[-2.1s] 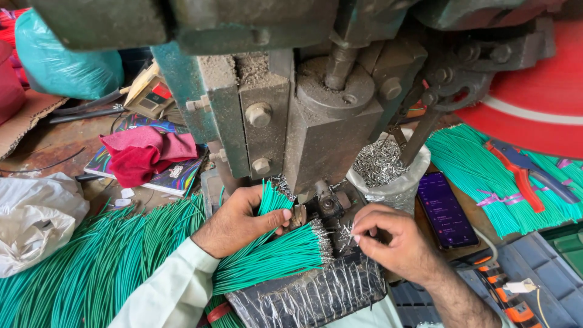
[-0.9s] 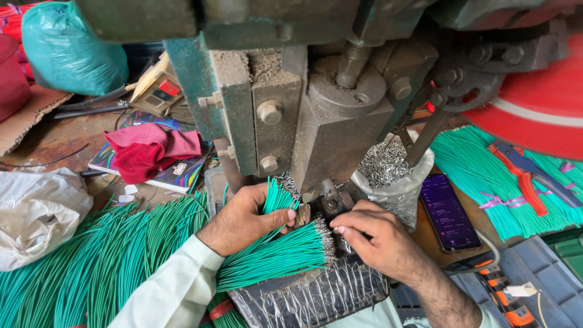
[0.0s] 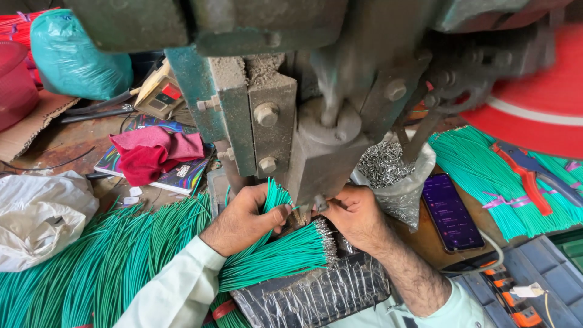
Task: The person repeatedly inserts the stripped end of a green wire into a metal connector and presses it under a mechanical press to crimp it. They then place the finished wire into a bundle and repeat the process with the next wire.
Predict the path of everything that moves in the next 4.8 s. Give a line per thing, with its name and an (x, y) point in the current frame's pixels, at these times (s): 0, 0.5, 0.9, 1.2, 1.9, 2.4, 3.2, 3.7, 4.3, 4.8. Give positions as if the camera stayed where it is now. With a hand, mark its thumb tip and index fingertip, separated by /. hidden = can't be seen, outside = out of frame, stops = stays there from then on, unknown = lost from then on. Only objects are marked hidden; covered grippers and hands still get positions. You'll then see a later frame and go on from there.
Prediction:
left hand: (286, 210)/(283, 215) (291, 213)/(291, 215) (290, 211)/(289, 213) (290, 209)/(288, 214) (296, 225)/(294, 214) (294, 211)/(291, 213) (292, 208)/(290, 212) (292, 210)/(291, 212) (295, 220)/(292, 215) (294, 213)/(292, 213)
right hand: (316, 205)/(313, 202) (339, 231)/(335, 225) (326, 207)/(318, 203) (315, 204)/(315, 207) (342, 221)/(336, 216) (345, 210)/(338, 201) (317, 202)/(314, 203) (315, 204)/(312, 204) (343, 223)/(336, 215) (345, 206)/(338, 201)

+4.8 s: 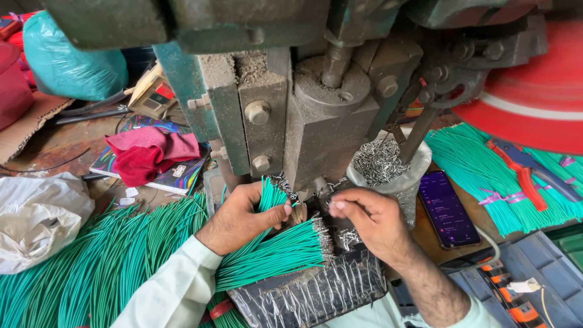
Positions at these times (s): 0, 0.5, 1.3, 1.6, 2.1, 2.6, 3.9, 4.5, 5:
right hand: (341, 204)/(334, 199) (311, 203)/(313, 205) (346, 221)/(344, 217) (328, 205)/(321, 199) (311, 202)/(309, 200) (337, 221)/(328, 215) (312, 205)/(310, 203) (314, 212)/(309, 206) (350, 222)/(350, 216)

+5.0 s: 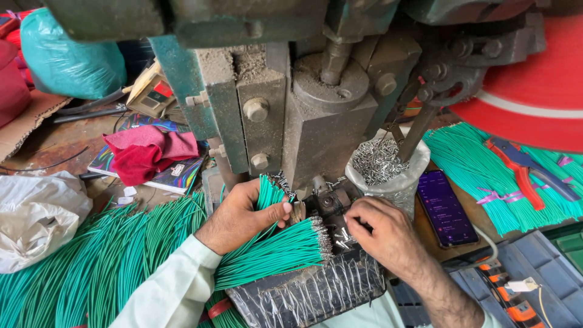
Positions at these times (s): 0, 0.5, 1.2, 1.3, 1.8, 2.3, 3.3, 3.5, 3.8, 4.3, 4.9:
left hand: (289, 207)/(285, 210) (285, 206)/(285, 207) (287, 211)/(287, 210) (292, 220)/(289, 208) (287, 214)/(283, 214) (284, 208)/(283, 210) (288, 211)/(284, 212) (288, 208)/(285, 208) (286, 206)/(285, 207) (287, 207)/(286, 208) (288, 212)/(286, 212)
right hand: (348, 221)/(349, 215) (323, 204)/(317, 196) (317, 214)/(310, 207) (334, 222)/(326, 216) (357, 218)/(354, 215) (312, 202)/(310, 200) (343, 221)/(340, 219) (331, 204)/(324, 199) (312, 202)/(309, 201) (309, 203)/(307, 201) (346, 228)/(349, 225)

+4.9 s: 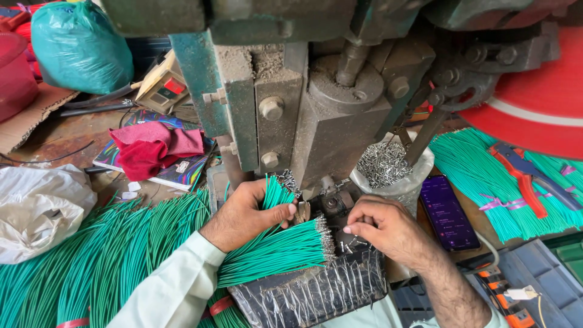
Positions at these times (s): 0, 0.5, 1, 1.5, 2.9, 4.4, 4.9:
right hand: (349, 229)/(352, 226) (320, 200)/(315, 196) (318, 209)/(311, 205) (352, 223)/(349, 217) (345, 207)/(338, 198) (326, 218)/(318, 209) (354, 218)/(341, 212)

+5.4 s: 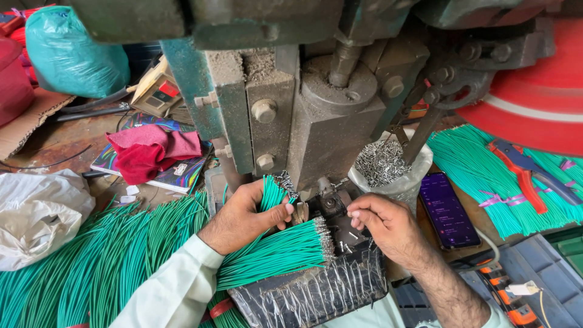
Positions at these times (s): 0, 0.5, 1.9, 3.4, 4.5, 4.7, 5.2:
right hand: (359, 211)/(350, 211) (318, 201)/(312, 198) (332, 206)/(324, 198) (331, 205)/(323, 199) (365, 236)/(357, 229) (367, 234)/(364, 228) (321, 204)/(316, 199)

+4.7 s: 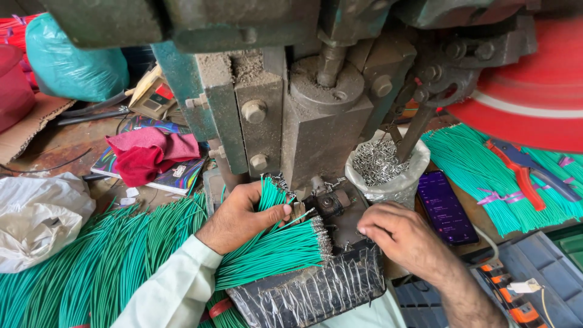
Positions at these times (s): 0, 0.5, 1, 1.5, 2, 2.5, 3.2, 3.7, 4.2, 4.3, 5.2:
bunch of green wires: (271, 196) (271, 197) (271, 197) (272, 198) (269, 195) (271, 196) (277, 202) (274, 198) (289, 226) (285, 221) (273, 197)
single green wire: (295, 220) (295, 219) (296, 203) (302, 215) hidden hidden hidden hidden hidden hidden hidden
left hand: (287, 212)/(286, 212) (287, 214)/(285, 207) (286, 207)/(283, 211) (291, 216)/(286, 209) (287, 209)/(285, 209) (284, 208)/(281, 213) (291, 223)/(290, 210) (287, 211)/(286, 209) (300, 246)/(299, 234) (295, 236)/(293, 231) (284, 209)/(284, 212)
right hand: (363, 232)/(360, 226) (317, 203)/(312, 198) (309, 203)/(306, 199) (322, 221)/(315, 214) (338, 215)/(330, 209) (310, 203)/(307, 201) (358, 186)/(354, 177) (394, 162)/(386, 157) (357, 229)/(345, 223) (359, 221)/(347, 215) (309, 204)/(308, 202)

